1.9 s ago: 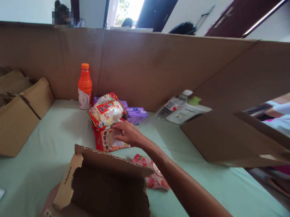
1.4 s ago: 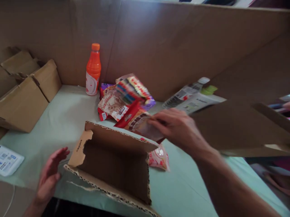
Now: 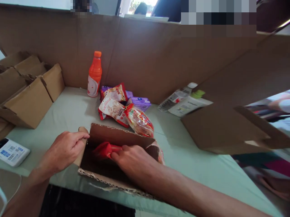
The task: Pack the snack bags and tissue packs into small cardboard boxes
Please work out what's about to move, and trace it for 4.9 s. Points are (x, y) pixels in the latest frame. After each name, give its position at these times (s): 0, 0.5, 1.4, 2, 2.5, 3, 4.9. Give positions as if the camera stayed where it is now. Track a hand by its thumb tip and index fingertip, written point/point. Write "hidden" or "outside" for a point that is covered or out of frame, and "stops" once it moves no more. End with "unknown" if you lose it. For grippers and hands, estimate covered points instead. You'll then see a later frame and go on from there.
small cardboard box: (119, 160) (113, 161) (120, 165) (116, 164) (117, 162) (119, 156) (235, 160)
red walnut snack bag: (106, 151) (114, 152) (114, 152) (114, 152) (114, 152) (114, 152) hidden
pink snack bag: (160, 156) (160, 156) (177, 151) (107, 167) (120, 167) hidden hidden
left hand: (81, 139)/(90, 138) (80, 141)/(88, 140) (80, 144)/(87, 142) (80, 142)/(90, 139) (83, 182)/(84, 148) (86, 154)/(85, 127) (117, 181)/(124, 168)
right hand: (123, 160)/(117, 162) (160, 136)/(156, 138) (169, 146)/(169, 145) (113, 177)/(103, 172) outside/(151, 165) (139, 166)/(164, 138) (289, 198)/outside

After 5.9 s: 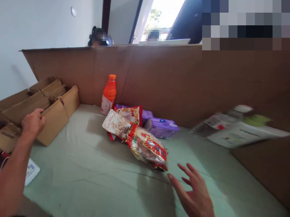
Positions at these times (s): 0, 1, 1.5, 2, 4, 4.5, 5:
red and clear rice cracker bag: (148, 148) (148, 148) (143, 139) (211, 173) (152, 135) (118, 154) (134, 157)
small cardboard box: hidden (110, 177) (108, 170) (106, 164) (137, 170) (142, 165) (139, 160)
right hand: (169, 174)/(175, 165) (155, 192)/(142, 172) (146, 155)/(150, 138) (224, 175)/(214, 172) (167, 158)/(170, 168) (132, 164)/(124, 161) (195, 169)/(180, 160)

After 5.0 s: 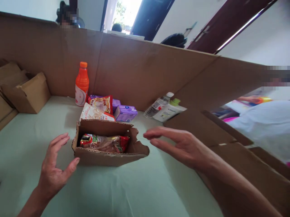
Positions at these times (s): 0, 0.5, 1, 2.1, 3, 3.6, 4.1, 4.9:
small cardboard box: (109, 145) (111, 142) (110, 141) (111, 139) (168, 151) (195, 122) (204, 137) (204, 137)
left hand: (76, 156)/(70, 139) (82, 149)/(83, 139) (81, 153)/(85, 149) (85, 139)/(91, 134) (126, 138)/(127, 132) (111, 163)/(115, 157) (106, 176)/(113, 169) (30, 96)/(28, 94)
right hand: (146, 141)/(137, 137) (137, 151)/(138, 139) (131, 153)/(129, 149) (126, 148)/(122, 135) (161, 170)/(162, 146) (184, 126)/(199, 126) unknown

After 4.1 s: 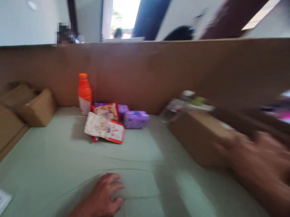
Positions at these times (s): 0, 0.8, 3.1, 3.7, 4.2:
white and orange snack pouch: (104, 128) (104, 128) hidden (93, 208) (117, 198)
small cardboard box: (39, 108) (33, 112) hidden hidden hidden
left hand: (118, 201)/(125, 191) (37, 114)/(36, 112) (43, 205)/(31, 184) outside/(89, 182) (92, 190)/(91, 171)

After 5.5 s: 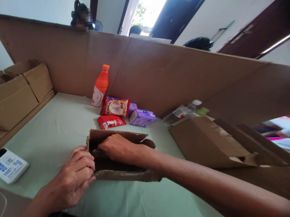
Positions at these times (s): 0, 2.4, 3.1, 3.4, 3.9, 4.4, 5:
white and orange snack pouch: (97, 152) (114, 160) stops
red walnut snack bag: (115, 107) (136, 135) stops
small red snack bag: (111, 122) (111, 122) (106, 115) (108, 123) (122, 100) (113, 161) (122, 158)
right hand: (103, 150)/(101, 153) (141, 130)/(139, 134) (112, 118)/(107, 113) (109, 115)/(108, 113) (123, 105)/(128, 103) (125, 162)/(124, 166) (154, 150)/(146, 147)

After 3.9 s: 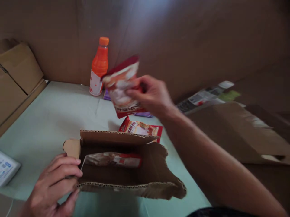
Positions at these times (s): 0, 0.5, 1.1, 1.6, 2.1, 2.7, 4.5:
small cardboard box: (125, 166) (126, 176) (126, 172) (119, 156) (125, 168) (126, 180) outside
small red snack bag: (122, 87) (109, 170) (118, 183) (118, 183) (118, 183) (118, 183) hidden
left hand: (71, 181)/(80, 186) (73, 180)/(78, 191) (63, 179)/(58, 165) (81, 175)/(78, 155) (88, 179)/(96, 170) (80, 199)/(92, 205) (185, 192)/(194, 182)
right hand: (124, 94)/(130, 92) (125, 168)/(124, 173) (166, 161)/(154, 158) (136, 187)/(137, 152) (153, 200)/(154, 162) (182, 196)/(162, 173) outside

